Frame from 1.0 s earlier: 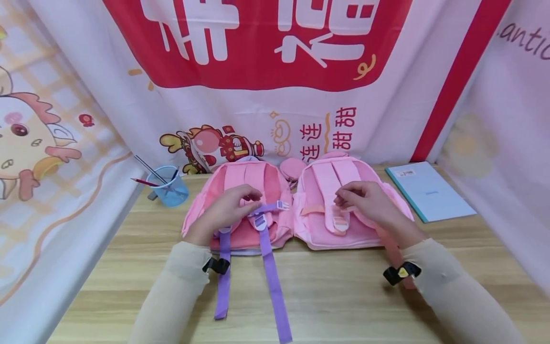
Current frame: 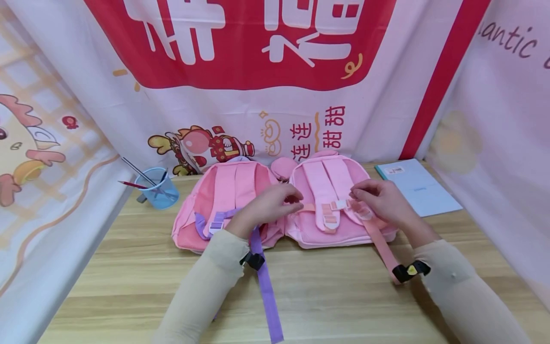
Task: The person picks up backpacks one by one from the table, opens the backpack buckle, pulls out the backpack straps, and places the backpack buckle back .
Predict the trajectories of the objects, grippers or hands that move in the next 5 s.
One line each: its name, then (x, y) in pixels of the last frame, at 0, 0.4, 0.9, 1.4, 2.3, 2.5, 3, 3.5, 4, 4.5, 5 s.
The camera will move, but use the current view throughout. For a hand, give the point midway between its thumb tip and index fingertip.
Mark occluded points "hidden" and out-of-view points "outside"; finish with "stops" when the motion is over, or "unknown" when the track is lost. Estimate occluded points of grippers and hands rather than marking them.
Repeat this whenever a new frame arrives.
left hand: (299, 203) (312, 203) (324, 206) (330, 208) stops
right hand: (347, 191) (345, 196) (340, 202) (338, 206) (338, 206) (335, 207) (334, 207) (337, 205) (342, 198) (349, 200) (351, 203)

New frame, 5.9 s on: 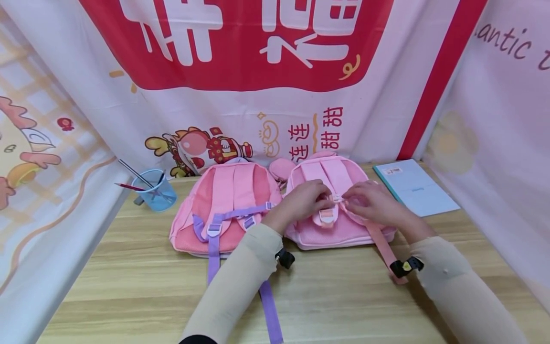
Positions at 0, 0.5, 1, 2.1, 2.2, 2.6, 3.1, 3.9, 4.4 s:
peach backpack chest strap with buckle: (336, 199) (335, 195) (334, 192) stops
right hand: (340, 204) (334, 203) (334, 199) (337, 188) (337, 189) stops

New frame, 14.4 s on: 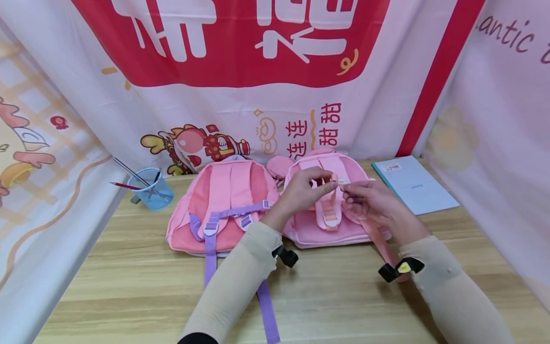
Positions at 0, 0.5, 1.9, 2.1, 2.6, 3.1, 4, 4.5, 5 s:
peach backpack chest strap with buckle: (339, 182) (339, 182) (343, 184) (344, 184) (344, 185) (346, 187) (347, 188) (345, 188) (356, 191)
left hand: (332, 181) (333, 182) (333, 192) (333, 192) (333, 192) (331, 196) (331, 200) (330, 200) (332, 208)
right hand: (337, 185) (337, 184) (343, 182) (344, 181) (346, 180) (352, 176) (355, 176) (354, 174) (371, 177)

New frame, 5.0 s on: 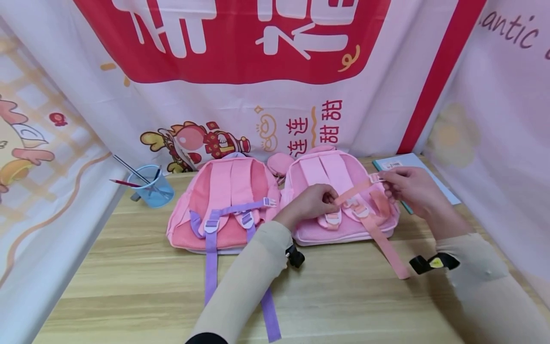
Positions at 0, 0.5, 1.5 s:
peach backpack chest strap with buckle: (357, 189) (361, 195) (361, 201)
right hand: (372, 175) (384, 183) (384, 198)

